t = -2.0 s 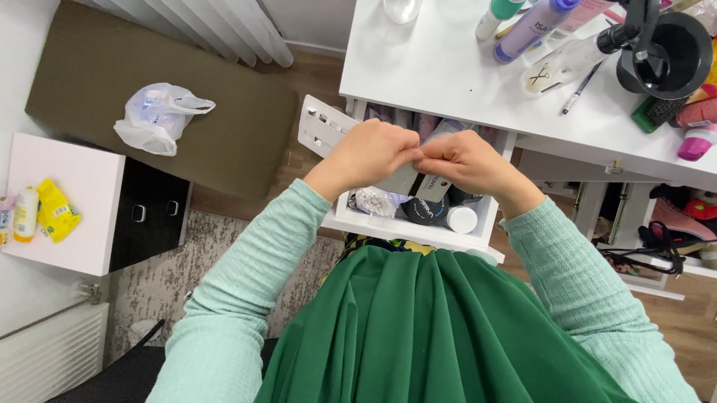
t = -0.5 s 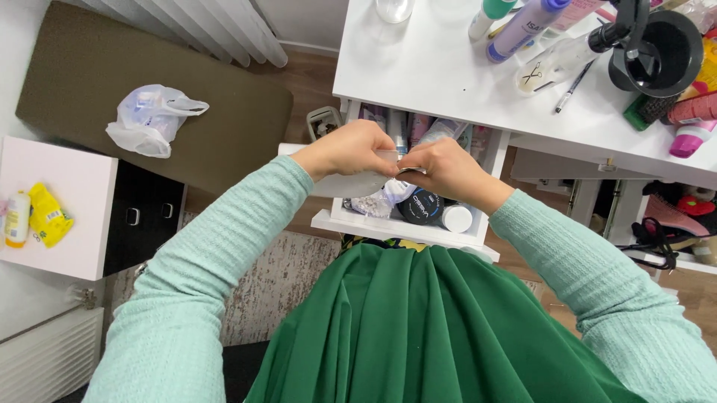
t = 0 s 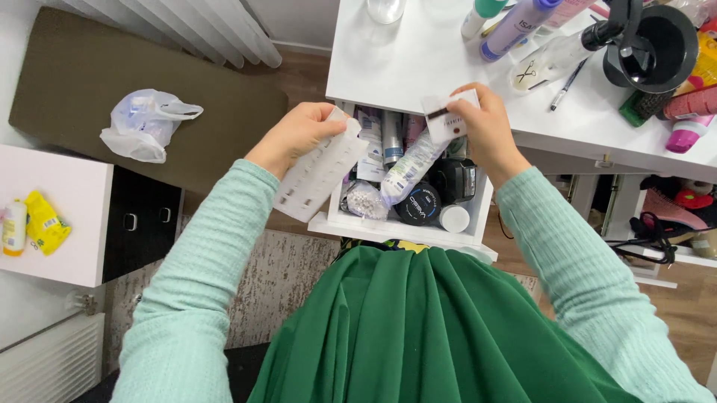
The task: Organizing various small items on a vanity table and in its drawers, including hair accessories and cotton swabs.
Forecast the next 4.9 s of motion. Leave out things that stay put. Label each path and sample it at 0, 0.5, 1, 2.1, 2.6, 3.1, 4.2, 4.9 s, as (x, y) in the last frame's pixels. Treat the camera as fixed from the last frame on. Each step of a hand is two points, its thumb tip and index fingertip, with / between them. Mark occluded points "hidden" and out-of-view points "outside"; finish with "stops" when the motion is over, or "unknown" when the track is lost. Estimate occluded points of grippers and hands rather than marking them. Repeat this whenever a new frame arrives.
long white perforated card: (319, 168) (362, 155) (354, 131) (194, 145) (41, 88) hidden hidden hidden
small card of hairpins: (450, 116) (438, 73) (438, 73) hidden hidden hidden hidden hidden
white plastic shopping bag: (145, 124) (145, 124) (145, 124) (145, 124) (144, 128) (173, 127) (204, 113) (204, 113)
small pale green trash bin: (320, 130) (320, 130) (320, 130) (320, 130) (320, 130) (320, 130) (335, 130) (330, 146)
pale green swing bin lid: (318, 124) (318, 124) (318, 124) (318, 124) (318, 124) (318, 124) (329, 119) (333, 130)
left hand: (348, 129)/(351, 124) (332, 113)/(332, 100) (365, 148)/(358, 140) (185, 142)/(172, 134) (7, 100)/(26, 87) (91, 83)/(79, 68) (317, 133)/(320, 119) (320, 150)/(311, 142)
right hand: (444, 105)/(447, 97) (404, 141)/(398, 132) (386, 163)/(388, 162) (213, 156)/(218, 164) (114, 104)/(114, 110) (230, 110)/(231, 107) (320, 140)/(321, 134) (321, 149)/(325, 144)

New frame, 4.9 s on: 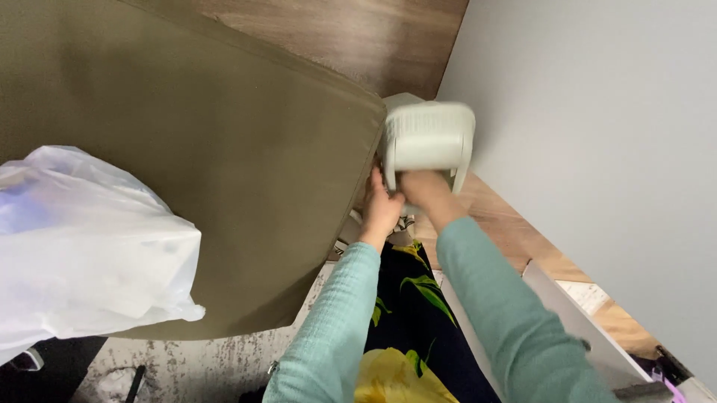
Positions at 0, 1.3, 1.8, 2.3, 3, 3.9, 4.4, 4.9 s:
small pale green trash bin: (423, 185) (413, 162) (395, 182) (389, 166) (406, 142) (462, 19) stops
pale green swing bin lid: (429, 140) (406, 33) (409, 39) (429, 152) (416, 132) (487, 2) stops
left hand: (402, 194)/(376, 162) (383, 188)/(378, 190) (357, 193)/(345, 181) (354, 194)/(344, 173) (381, 147)/(371, 151) (394, 319)/(387, 291) outside outside
right hand: (397, 179)/(402, 163) (425, 87)/(428, 69) (412, 80)/(406, 74) (484, 166)/(486, 149) (436, 140)/(448, 135) (450, 133)/(467, 121) (311, 370)/(300, 346) unknown

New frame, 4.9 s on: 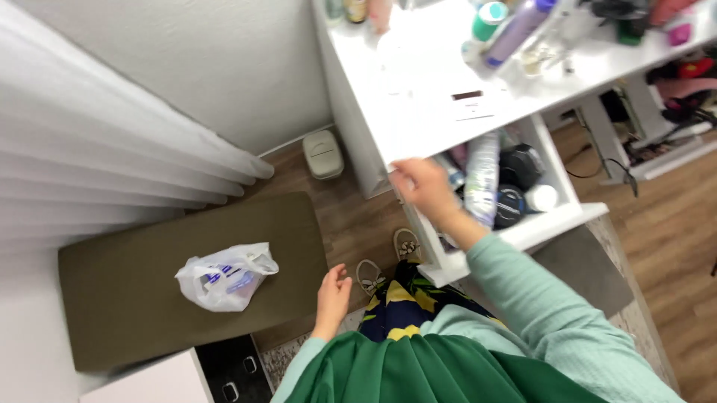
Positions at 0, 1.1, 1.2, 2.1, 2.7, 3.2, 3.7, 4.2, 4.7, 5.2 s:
clear cylindrical container: hidden (384, 73) (384, 73) (382, 53) (430, 114) (437, 112) stops
clear round lid: hidden hidden hidden (392, 44) (480, 57) (507, 88) stops
lilac cotton pad sleeve: (483, 179) (483, 179) (483, 179) (483, 179) (483, 179) (483, 179) (483, 179) (487, 176) (491, 214) (578, 189)
left hand: (349, 280)/(343, 266) (434, 230)/(410, 213) (432, 232)/(408, 215) (418, 67)/(360, 43) (460, 119)/(415, 95) (457, 135)/(410, 101) (461, 129)/(423, 107) (456, 228)/(458, 221) (455, 217)/(465, 212) (598, 225)/(572, 182)
right hand: (395, 174)/(392, 165) (558, 217)/(568, 219) (557, 223)/(571, 224) (479, 114)/(472, 102) (478, 56)/(480, 51) (504, 91)/(512, 70) (519, 196)/(503, 187) (496, 200)/(479, 192) (496, 225)/(484, 226) (528, 215)/(516, 207)

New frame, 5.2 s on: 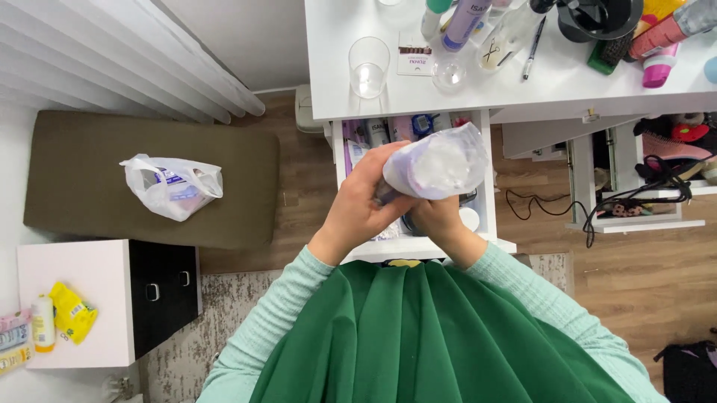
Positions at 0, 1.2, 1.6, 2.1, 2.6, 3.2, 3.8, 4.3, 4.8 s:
lilac cotton pad sleeve: (431, 168) (388, 160) (391, 164) (391, 164) (362, 176) (367, 170) (408, 155) (419, 155) (395, 162)
stack of white cotton pads: hidden (418, 146) (422, 143) (425, 139) (440, 138) (436, 133) (444, 121) (460, 100) (423, 115)
left hand: (421, 200)/(409, 150) (385, 171)/(377, 175) (401, 161)/(390, 173) (408, 155)/(401, 161) (420, 152)/(420, 152) (415, 141)/(416, 139) (422, 134)/(413, 148) (422, 137)/(431, 129) (432, 109)/(419, 96)
right hand: (391, 183)/(387, 175) (437, 136)/(434, 151) (434, 139)/(424, 137) (423, 146)/(418, 136) (416, 152)/(423, 130) (419, 149)/(421, 122) (430, 141)/(435, 101) (465, 103)/(467, 81) (425, 114)/(427, 92)

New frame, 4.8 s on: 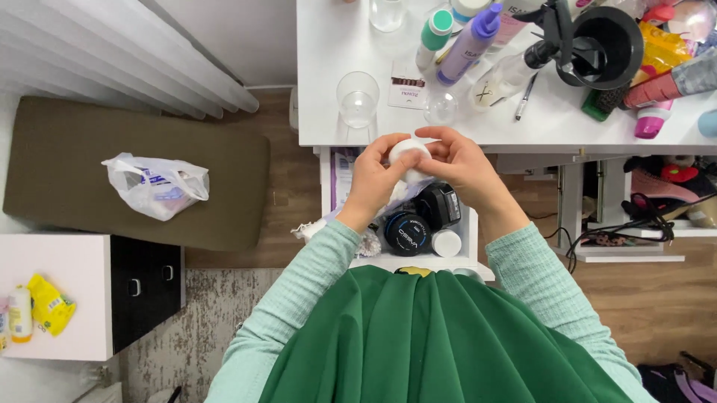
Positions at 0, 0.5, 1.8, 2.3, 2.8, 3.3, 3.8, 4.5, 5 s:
clear cylindrical container: (357, 100) (357, 100) (365, 115) (370, 124) (373, 131) (372, 128) (378, 130) stops
stack of white cotton pads: (410, 158) (387, 91) (399, 84) (389, 109) (377, 123) (368, 127) (373, 127) (378, 130) (381, 132)
left hand: (419, 153)/(408, 135) (363, 135)/(317, 93) (381, 136)/(347, 98) (387, 143)/(353, 102) (382, 145)/(355, 111) (390, 140)/(353, 108) (397, 143)/(358, 108) (394, 153)/(361, 113) (392, 154)/(363, 112)
right hand: (412, 161)/(416, 134) (390, 110)/(402, 80) (415, 90)/(414, 92) (398, 110)/(399, 98) (391, 117)/(390, 116) (393, 136)/(387, 114) (383, 139)/(381, 119) (385, 143)/(390, 126) (386, 138)/(384, 131)

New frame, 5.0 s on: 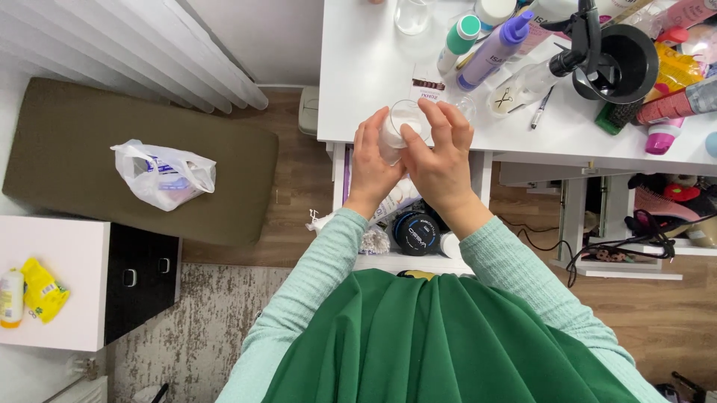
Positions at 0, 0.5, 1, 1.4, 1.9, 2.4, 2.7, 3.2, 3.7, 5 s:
clear cylindrical container: (403, 130) (390, 116) (380, 107) stops
lilac cotton pad sleeve: (394, 200) (394, 200) (401, 189) (395, 196) (393, 198) (395, 196) (399, 195) (400, 197) (399, 200) (407, 182)
stack of white cotton pads: (402, 130) (390, 116) (380, 107) stops
stack of white cotton pads: hidden hidden hidden hidden hidden (415, 178) (423, 179) (426, 183) (429, 187) (483, 165)
left hand: (410, 153)/(385, 109) (406, 136)/(371, 98) (410, 188)/(405, 176) (389, 219)/(383, 187) (393, 207)/(392, 188) (390, 191)/(393, 191) (401, 186)/(393, 194) (386, 186)/(408, 182) (400, 202)/(418, 175) (398, 172)/(403, 167)
right hand: (407, 136)/(407, 128) (433, 133)/(434, 118) (457, 176)/(460, 166) (456, 186)/(443, 191) (433, 197)/(421, 192) (451, 187)/(446, 178) (458, 185)/(449, 178) (449, 191)/(451, 180) (437, 192)/(442, 186) (471, 176)/(491, 161)

